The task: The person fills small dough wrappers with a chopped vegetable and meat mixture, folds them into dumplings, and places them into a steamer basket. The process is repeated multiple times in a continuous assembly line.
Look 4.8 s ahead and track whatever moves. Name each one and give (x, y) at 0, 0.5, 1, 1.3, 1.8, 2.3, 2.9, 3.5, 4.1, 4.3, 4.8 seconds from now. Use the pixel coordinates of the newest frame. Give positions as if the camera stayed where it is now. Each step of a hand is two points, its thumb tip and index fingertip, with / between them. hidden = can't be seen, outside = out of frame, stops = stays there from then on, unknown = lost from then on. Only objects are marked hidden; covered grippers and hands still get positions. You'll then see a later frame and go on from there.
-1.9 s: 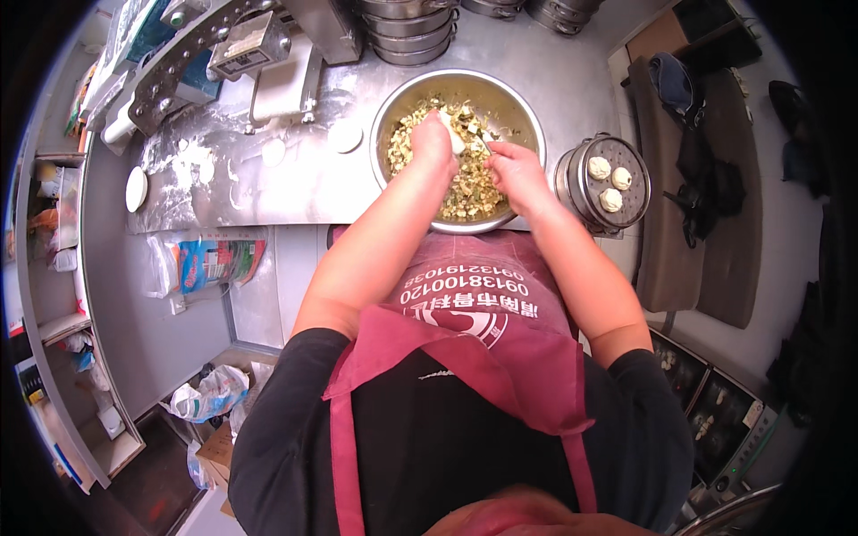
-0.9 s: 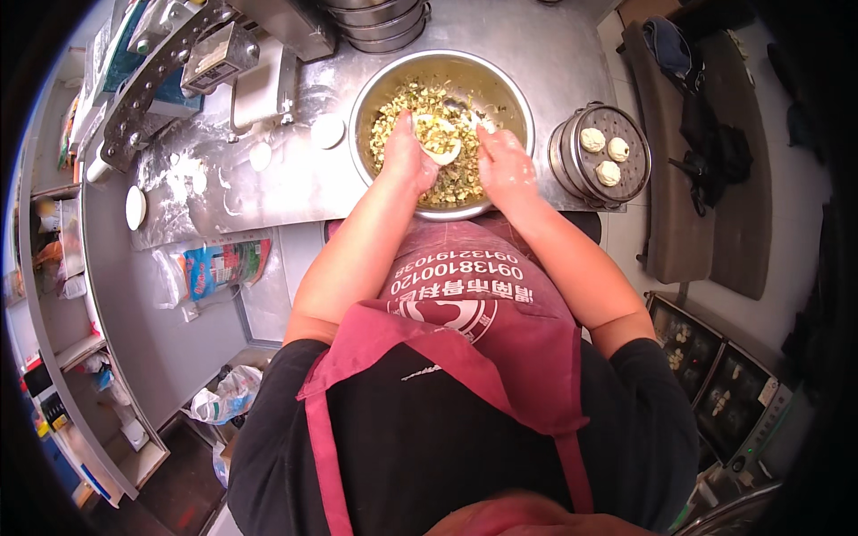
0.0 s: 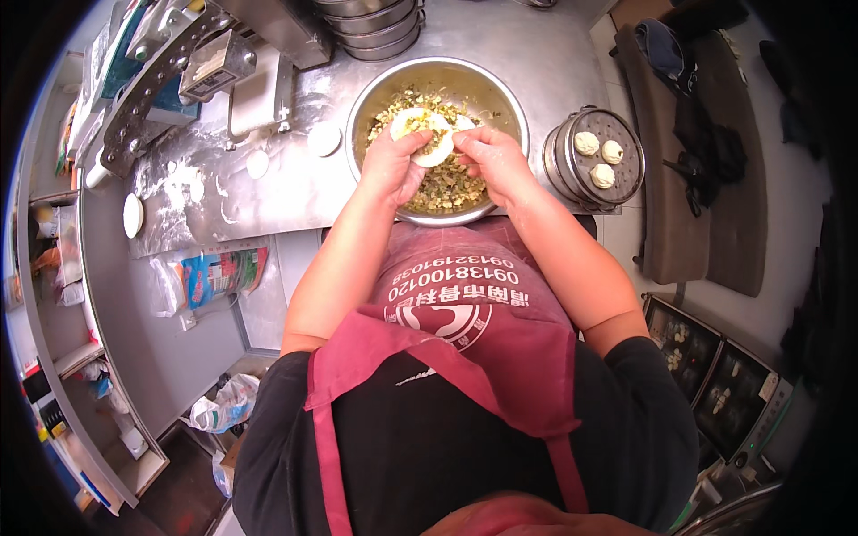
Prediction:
white dough wrapper / dumpling: (422, 137) (432, 140) (435, 139) (438, 146) (441, 148) (442, 141) (439, 143) (430, 138) (430, 130) (430, 141) (422, 140)
left hand: (428, 131)/(429, 110) (434, 136)/(432, 113) (441, 140)/(446, 113) (440, 148)/(450, 128) (437, 150)/(455, 133) (446, 143)/(448, 113) (437, 137)/(453, 121) (433, 131)/(443, 113) (420, 122)/(433, 109) (429, 131)/(439, 114) (400, 101)/(433, 108)
right hand: (454, 136)/(454, 141) (456, 128)/(456, 129) (457, 139)/(458, 132) (457, 140)/(461, 132) (457, 131)/(462, 133) (457, 140)/(463, 138) (451, 136)/(458, 129) (453, 140)/(455, 124) (446, 132)/(447, 125) (443, 141)/(447, 130) (438, 140)/(438, 130)

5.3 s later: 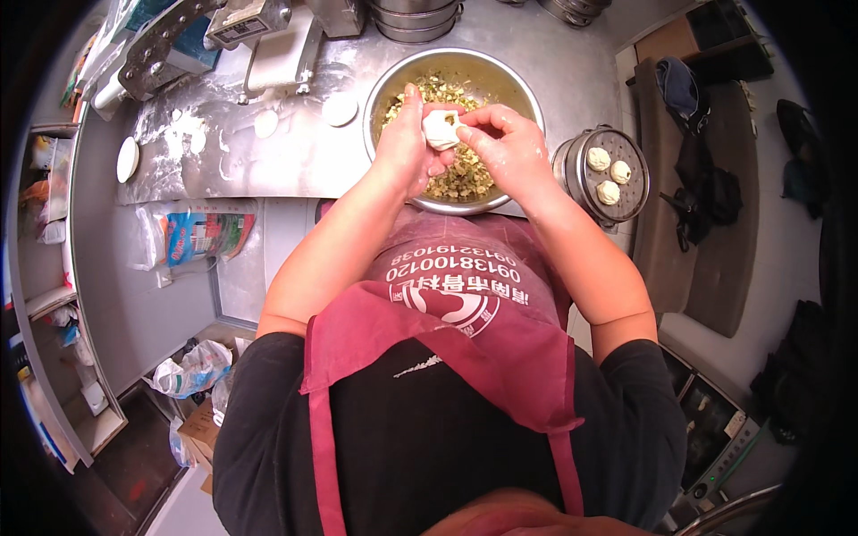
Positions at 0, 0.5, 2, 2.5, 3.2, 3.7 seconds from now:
white dough wrapper / dumpling: (441, 129) (442, 132) (473, 164) (624, 191) (635, 194) (635, 194)
white dough wrapper / dumpling: (339, 109) (339, 109) (339, 109) (339, 109) (339, 109) (357, 123)
left hand: (409, 87)/(458, 114) (435, 83)/(452, 123) (469, 100)/(505, 134) (407, 92)/(432, 109) (332, 100)/(320, 105) (359, 95)/(368, 116)
right hand: (465, 132)/(464, 122) (457, 135)/(461, 128) (475, 179)/(483, 135) (621, 197)/(628, 182) (643, 199)/(657, 176) (620, 220)/(634, 203)

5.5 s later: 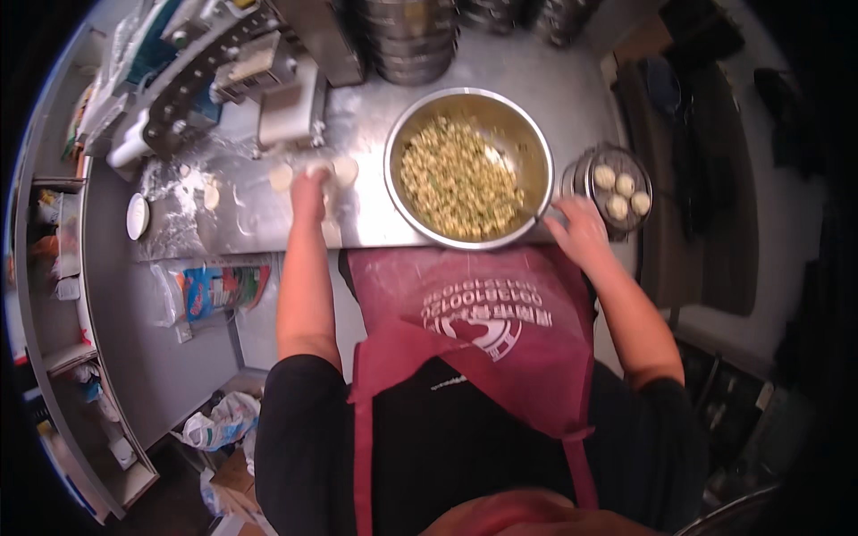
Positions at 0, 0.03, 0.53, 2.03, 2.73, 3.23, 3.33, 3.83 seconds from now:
white dough wrapper / dumpling: (319, 172) (317, 174) (362, 190) (470, 174) (484, 166) (487, 172) (489, 172) (500, 177)
metal spoon: (534, 214) (528, 211) (508, 156) hidden hidden hidden hidden hidden
left hand: (323, 176)/(314, 173) (319, 173)/(314, 168) (347, 185)/(354, 171) (441, 140)/(459, 138) (480, 163)/(481, 141) (486, 170)/(487, 147) (488, 171)/(490, 146) (488, 177)/(499, 148)
right hand: (555, 222)/(561, 208) (545, 219)/(551, 207) (524, 167)/(524, 169) (493, 180)/(485, 159) (500, 163)/(497, 167) (497, 170)/(498, 164) (499, 170)/(500, 164) (505, 167)/(505, 165)

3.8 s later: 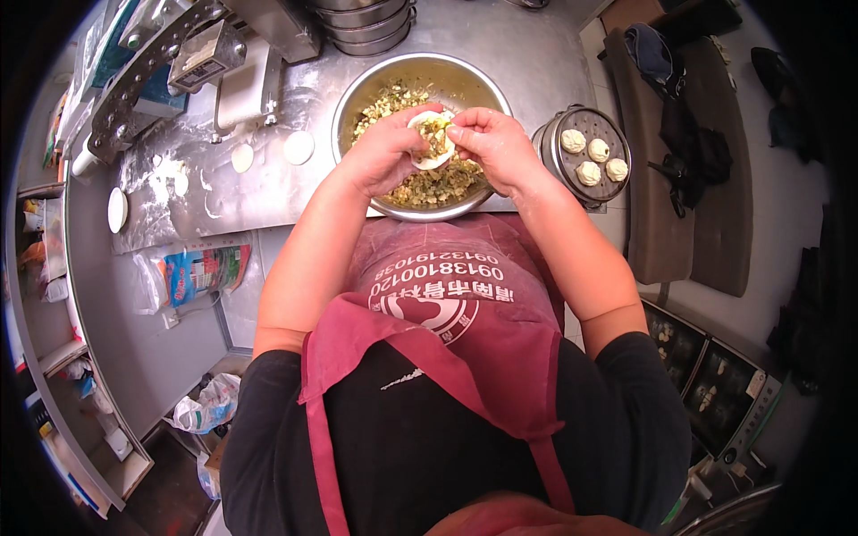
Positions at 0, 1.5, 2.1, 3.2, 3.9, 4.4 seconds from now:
left hand: (427, 141)/(444, 110) (433, 142)/(439, 123) (424, 128)/(443, 119) (416, 122)/(431, 112) (409, 110)/(433, 110) (381, 99)/(430, 119)
right hand: (449, 129)/(450, 128) (441, 146)/(446, 145) (439, 138)/(443, 129) (437, 132)/(439, 125) stops

